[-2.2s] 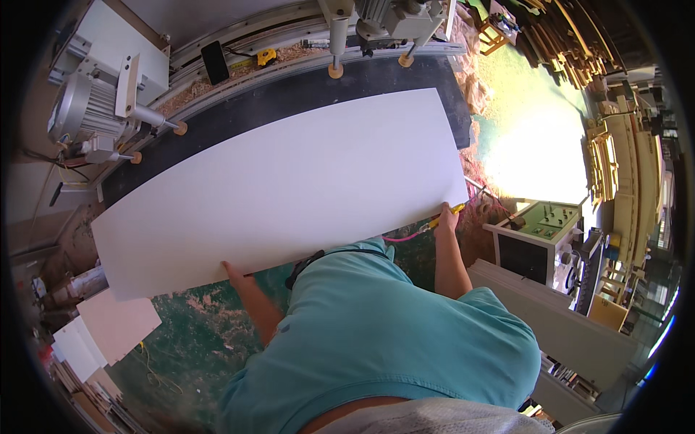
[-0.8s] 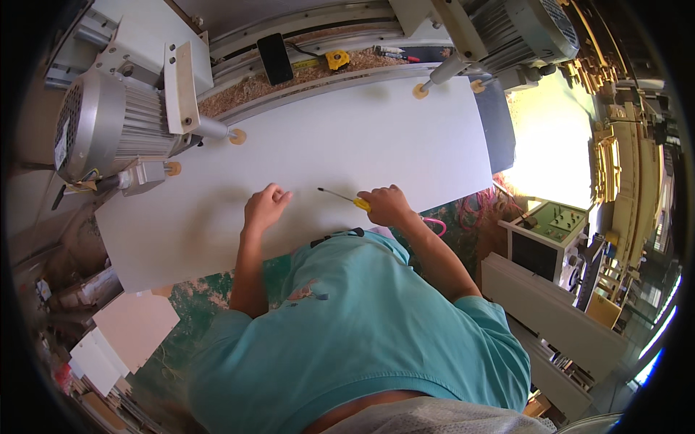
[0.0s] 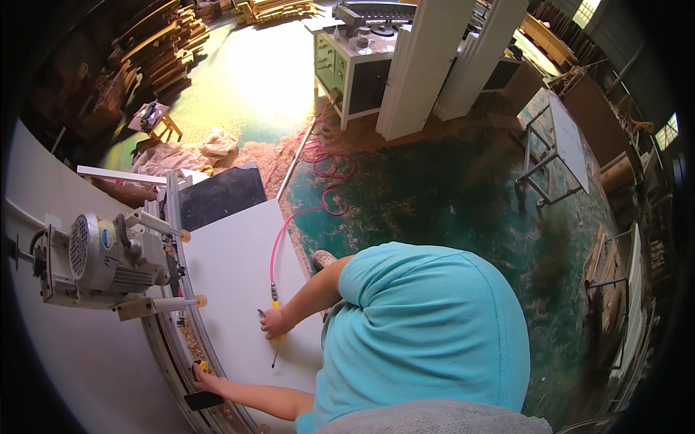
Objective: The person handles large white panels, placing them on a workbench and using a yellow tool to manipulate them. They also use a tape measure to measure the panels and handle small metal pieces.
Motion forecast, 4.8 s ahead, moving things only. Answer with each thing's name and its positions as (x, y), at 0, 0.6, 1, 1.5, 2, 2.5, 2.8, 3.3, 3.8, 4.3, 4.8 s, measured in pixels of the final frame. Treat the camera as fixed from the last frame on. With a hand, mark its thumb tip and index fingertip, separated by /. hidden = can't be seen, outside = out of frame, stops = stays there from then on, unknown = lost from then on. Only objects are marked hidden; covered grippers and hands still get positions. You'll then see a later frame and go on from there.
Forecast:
large white panel: (266, 353) (266, 353) (266, 353) (283, 348) (287, 337) (281, 332) (274, 336) (280, 336) (282, 343) (307, 360) (307, 360)
yellow air blow gun with pink hose: (277, 329) (249, 318) (249, 318) (249, 318) (249, 318) (249, 318) (249, 318) (249, 318) (249, 318) (255, 323) (323, 396)
yellow tape measure: (201, 369) (278, 310) (267, 346) (222, 350) (220, 354) (218, 349) (219, 351) (220, 351) (220, 352) (282, 412) outside
left hand: (194, 368)/(196, 374) (287, 306)/(278, 304) (259, 332)/(264, 333) (219, 340)/(223, 346) (213, 347)/(220, 353) (211, 343)/(218, 350) (211, 342)/(219, 349) (213, 343)/(221, 350) (212, 345)/(220, 351) (271, 400)/(280, 405) outside
right hand: (277, 333)/(268, 334) (270, 315)/(262, 314) (241, 205)/(239, 189) (283, 219)/(287, 218) (281, 225)/(285, 233) (278, 218)/(283, 223) (246, 168)/(239, 177) (231, 190)/(226, 207) (231, 194)/(226, 206) (273, 293)/(259, 300) (327, 371)/(322, 380)

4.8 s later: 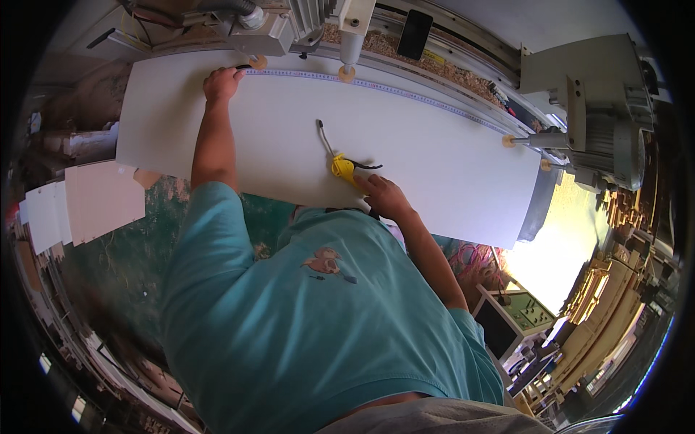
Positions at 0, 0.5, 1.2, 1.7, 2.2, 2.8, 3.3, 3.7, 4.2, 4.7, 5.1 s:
yellow tape measure: (224, 79) (236, 63) (237, 63) (357, 185) (388, 223) (409, 320) (491, 263) (433, 137) (436, 126) (443, 115) (450, 97)
left hand: (245, 71)/(235, 74) (253, 55)/(246, 57) (256, 51)/(247, 56) (374, 174)/(368, 174) (402, 210)/(402, 204) (414, 243)/(410, 244) (209, 104)/(217, 107) (238, 119)/(222, 111) (239, 124)/(225, 116) (238, 124)/(224, 116) (215, 94)/(211, 89)
right hand: (369, 196)/(360, 181) (344, 39)/(373, 35) (361, 40)/(390, 41) (385, 181)/(374, 184) (411, 212)/(397, 203) (404, 314)/(403, 313) (482, 256)/(482, 254) (424, 133)/(426, 134) (424, 120)/(426, 122) (430, 106)/(434, 109) (436, 88)/(440, 93)

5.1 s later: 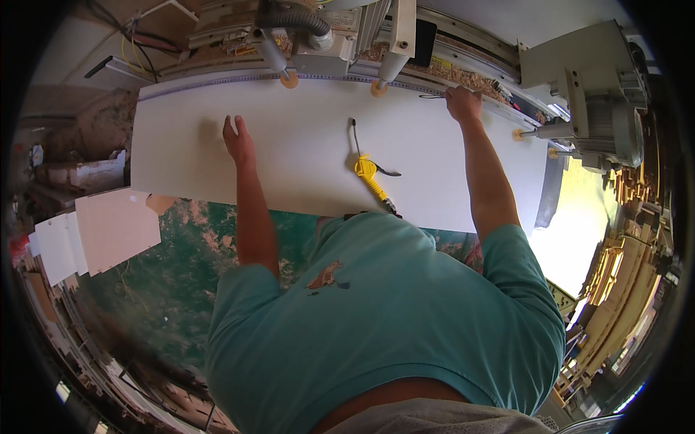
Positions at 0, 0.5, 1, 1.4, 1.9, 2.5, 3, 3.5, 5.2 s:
yellow air blow gun with pink hose: (366, 170) (366, 170) (366, 170) (366, 170) (366, 172) (517, 295) (491, 361) (482, 401) (439, 331)
yellow tape measure: (460, 100) (463, 98) (417, 127) (457, 104) (464, 75) stops
left hand: (236, 116)/(229, 111) (258, 34)/(276, 26) (242, 98)/(241, 100) (318, 206)/(318, 203) (306, 213)/(320, 187) (301, 207)/(326, 173) (309, 201)/(337, 165) (359, 208)/(379, 186) (341, 211)/(375, 173)
right hand: (447, 93)/(450, 97) (449, 91)/(452, 94) (399, 124)/(404, 106) (437, 98)/(449, 73) (376, 197)/(380, 166) (508, 294)/(505, 296) (498, 358)/(497, 348) (484, 401)/(489, 390) (434, 331)/(444, 322)

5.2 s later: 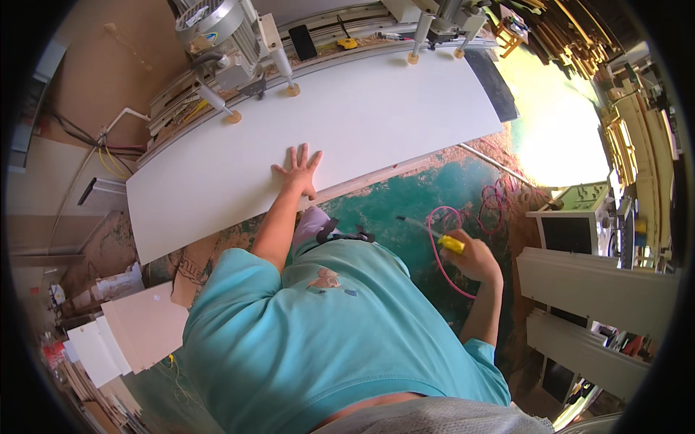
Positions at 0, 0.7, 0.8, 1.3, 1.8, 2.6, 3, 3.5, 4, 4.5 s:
large white panel: (312, 132) (312, 132) (312, 132) (312, 132) (333, 126) (403, 107) (431, 107) (417, 105) stops
yellow air blow gun with pink hose: (451, 243) (490, 332) (468, 334) (471, 278) (531, 208) (502, 119) (560, 95) (513, 82) (561, 121) (503, 160)
left hand: (311, 198)/(321, 152) (406, 144)/(411, 126) (397, 191)/(403, 177) (333, 207)/(332, 201) (228, 208)/(233, 206) (410, 148)/(411, 156) (433, 143)/(427, 144) (371, 163)/(369, 168) (379, 177)/(368, 176) (347, 68)/(341, 69)
right hand: (449, 249)/(456, 236) (483, 330)/(488, 326) (466, 332)/(473, 328) (465, 281)/(475, 277) (519, 206)/(528, 205) (501, 125)/(501, 121) (555, 99)/(556, 101) (514, 92)/(512, 88) (557, 126)/(558, 129) (500, 161)/(502, 158)

